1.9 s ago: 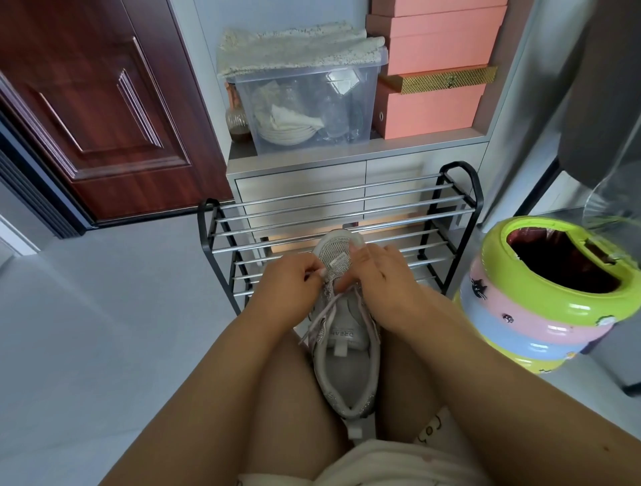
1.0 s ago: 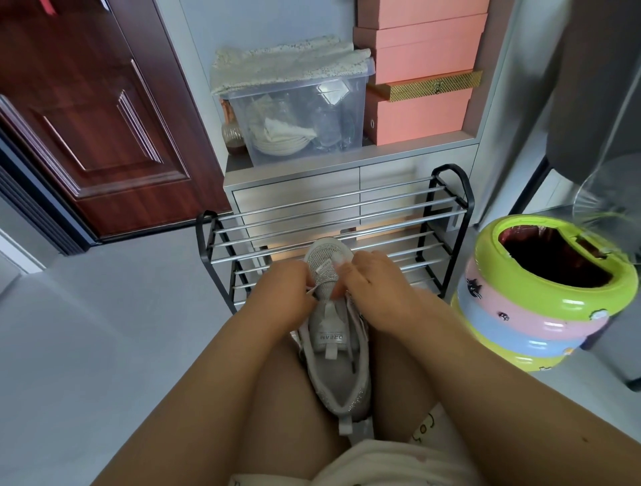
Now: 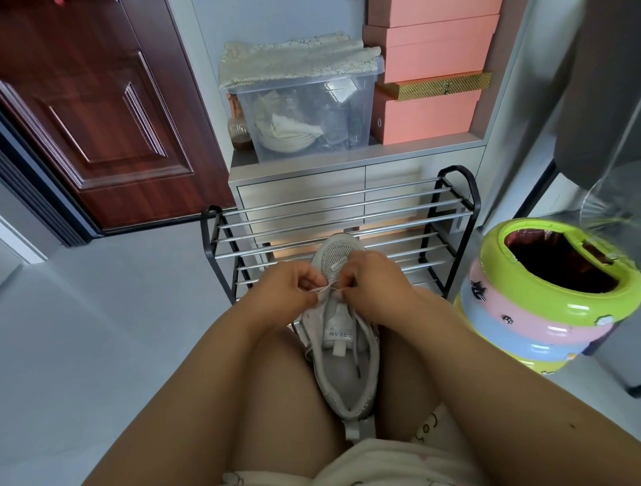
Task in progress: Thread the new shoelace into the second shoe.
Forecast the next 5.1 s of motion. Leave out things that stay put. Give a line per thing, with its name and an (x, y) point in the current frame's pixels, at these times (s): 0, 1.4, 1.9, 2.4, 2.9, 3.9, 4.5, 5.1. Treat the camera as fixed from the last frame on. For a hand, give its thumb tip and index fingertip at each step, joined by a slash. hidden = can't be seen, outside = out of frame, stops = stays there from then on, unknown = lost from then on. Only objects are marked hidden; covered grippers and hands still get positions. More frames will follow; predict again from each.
pale pink shoelace: (327, 289) (347, 315) (350, 319) (332, 299) (337, 252) (334, 227) (342, 201) (334, 211)
left hand: (322, 294)/(326, 289) (330, 286)/(327, 285) (325, 282)/(319, 282) (322, 276)/(319, 281) (326, 244)/(329, 240) (339, 197)/(339, 203) (338, 232)/(351, 232) (339, 185)/(345, 195)
right hand: (337, 286)/(339, 289) (357, 314)/(338, 311) (351, 323)/(346, 314) (344, 299)/(347, 300) (347, 243)/(345, 253) (323, 244)/(327, 252) (330, 186)/(333, 206) (321, 226)/(327, 247)

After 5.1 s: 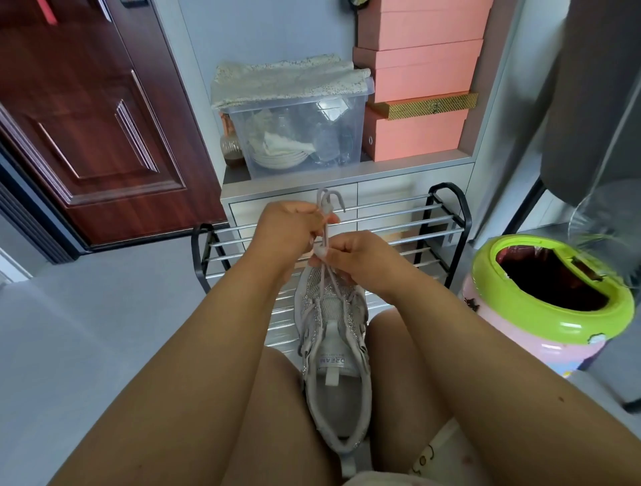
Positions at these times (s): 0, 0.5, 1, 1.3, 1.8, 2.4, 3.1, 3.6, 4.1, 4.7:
pale pink shoelace: (325, 235) (330, 260) (330, 258) (330, 260) (324, 262) (334, 220) (319, 198) (316, 200) (316, 205) (323, 198)
left hand: (330, 209)/(337, 219) (280, 281)/(280, 316) (317, 282)/(305, 307) (315, 309)/(302, 318) (290, 245)/(296, 246) (291, 182)/(314, 195) (313, 184)/(328, 193) (310, 165)/(336, 193) (321, 190)/(323, 210) (300, 138)/(317, 157)
right hand: (313, 250)/(319, 271) (319, 250)/(317, 270) (321, 250)/(319, 269) (319, 251)/(317, 273) (315, 256)/(315, 276) (331, 195)/(327, 217) (323, 140)/(310, 152) (317, 122)/(307, 134) (322, 153)/(318, 168) (318, 174)/(317, 191)

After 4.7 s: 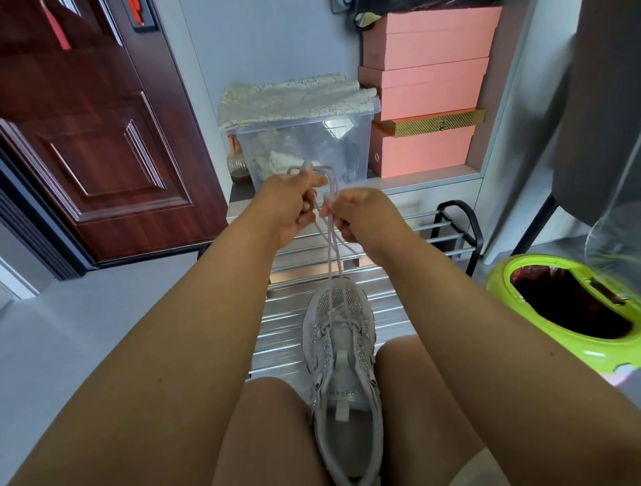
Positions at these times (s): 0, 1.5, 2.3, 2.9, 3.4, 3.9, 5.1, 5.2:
light grey mesh sneaker: (342, 379) (342, 379) (342, 379) (344, 386) (342, 386) (342, 386) (345, 391) (345, 391)
pale pink shoelace: (332, 225) (348, 266) (322, 256) (288, 330) (288, 334) (302, 334) (337, 329) (336, 330)
left hand: (308, 164)/(326, 183) (334, 243)/(333, 221) (278, 302)/(288, 311) (299, 347)/(306, 344) (309, 352)/(313, 351) (317, 348)/(314, 348) (306, 327)/(316, 331) (306, 327)/(313, 332)
right hand: (327, 201)/(326, 219) (321, 210)/(332, 240) (363, 206)/(351, 233) (337, 290)/(342, 329) (328, 309)/(339, 347) (327, 315)/(336, 345) (372, 286)/(374, 291) (401, 265)/(407, 267)

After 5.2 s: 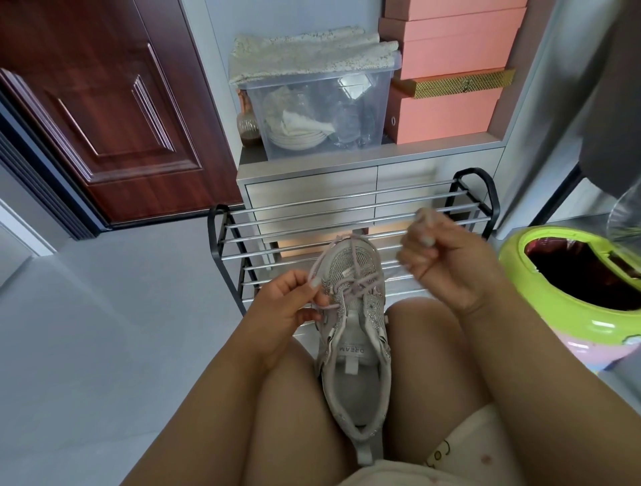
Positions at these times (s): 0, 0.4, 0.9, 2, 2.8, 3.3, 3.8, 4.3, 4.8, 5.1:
light grey mesh sneaker: (353, 341) (353, 341) (353, 341) (353, 341) (353, 341) (353, 341) (353, 341) (353, 341) (359, 348) (367, 348)
pale pink shoelace: (346, 286) (348, 302) (407, 239) (372, 320) (365, 216) (394, 267) (382, 231) (379, 243) (372, 295) (374, 279)
left hand: (316, 282)/(323, 287) (296, 262)/(310, 279) (311, 275)/(317, 295) (358, 255)/(360, 258) (328, 181)/(338, 173) (360, 217)/(361, 224) (385, 230)/(387, 238) (368, 232)/(380, 241) (379, 278)/(364, 318) (369, 266)/(373, 293)
right hand: (418, 218)/(423, 223) (374, 311)/(389, 309) (461, 177)/(463, 193) (393, 348)/(418, 355) (404, 273)/(412, 284) (403, 232)/(396, 251) (384, 251)/(382, 253) (372, 261)/(384, 263) (376, 287)/(374, 287) (370, 276)/(387, 293)

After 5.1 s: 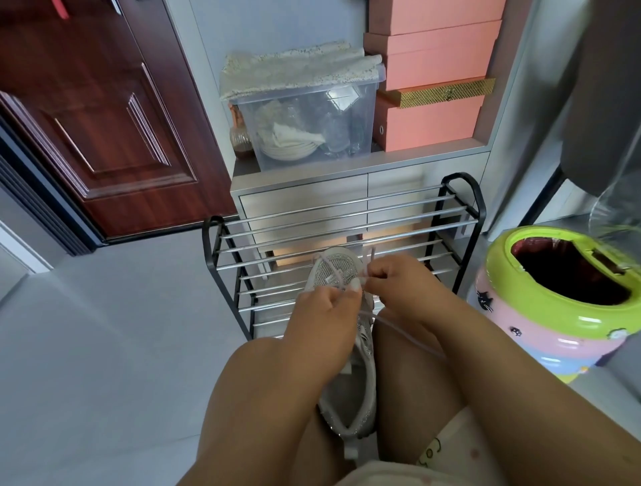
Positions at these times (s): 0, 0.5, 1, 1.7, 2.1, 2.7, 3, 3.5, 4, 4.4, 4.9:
light grey mesh sneaker: (356, 349) (360, 349) (357, 386) (357, 354) (359, 355) (359, 355) (361, 355) (343, 349) stops
pale pink shoelace: (363, 283) (351, 284) (352, 286) (357, 299) (356, 304) (352, 299) (352, 301) (348, 306) (350, 306) (343, 311) (352, 313)
left hand: (355, 270)/(360, 296) (355, 283)/(338, 311) (373, 282)/(362, 323) (334, 274)/(365, 314) (333, 274)/(360, 300) (332, 281)/(369, 303) (339, 277)/(376, 307) (329, 308)/(347, 314) (351, 302)/(340, 312) (310, 327)/(308, 329) (351, 310)/(348, 325)
right hand: (358, 280)/(375, 295) (360, 293)/(365, 288) (359, 293)/(361, 296) (358, 295)/(368, 293) (362, 294)/(378, 294) (352, 300)/(363, 300) (346, 300)/(365, 303) (349, 317)/(355, 301) (361, 312)/(361, 300) (354, 309)/(358, 305) (355, 273)/(364, 284)

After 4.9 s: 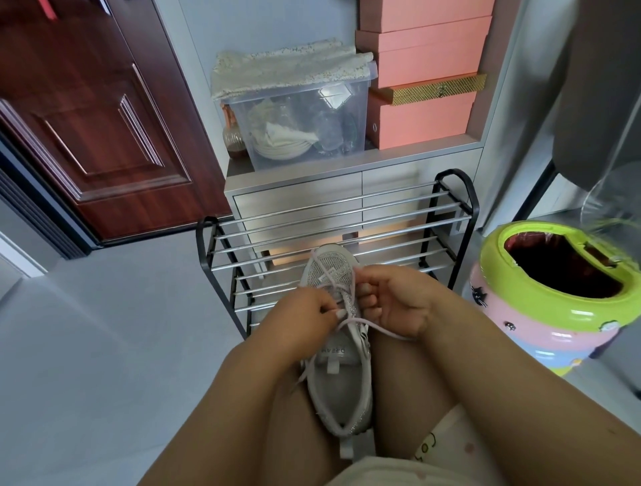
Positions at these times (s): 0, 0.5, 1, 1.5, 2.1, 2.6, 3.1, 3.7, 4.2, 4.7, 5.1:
pale pink shoelace: (346, 311) (348, 302) (341, 311) (351, 303) (337, 303) (324, 302) (304, 281) (320, 272) (302, 273) (304, 299) (306, 301)
left hand: (344, 308)/(341, 323) (340, 307)/(334, 322) (291, 331)/(283, 345) (339, 313)/(332, 323) (313, 305)/(307, 327) (260, 288)/(251, 310) (252, 249)/(260, 265) (320, 301)/(321, 294) (290, 296)/(291, 290) (299, 313)/(302, 307) (313, 316)/(314, 315)
right hand: (348, 271)/(357, 282) (367, 223)/(351, 222) (381, 228)/(371, 230) (371, 230)/(370, 249) (354, 253)/(362, 267) (354, 269)/(363, 271) (326, 266)/(334, 274) (303, 256)/(304, 279) (309, 260)/(308, 272) (308, 293)/(342, 325) (317, 275)/(334, 318)

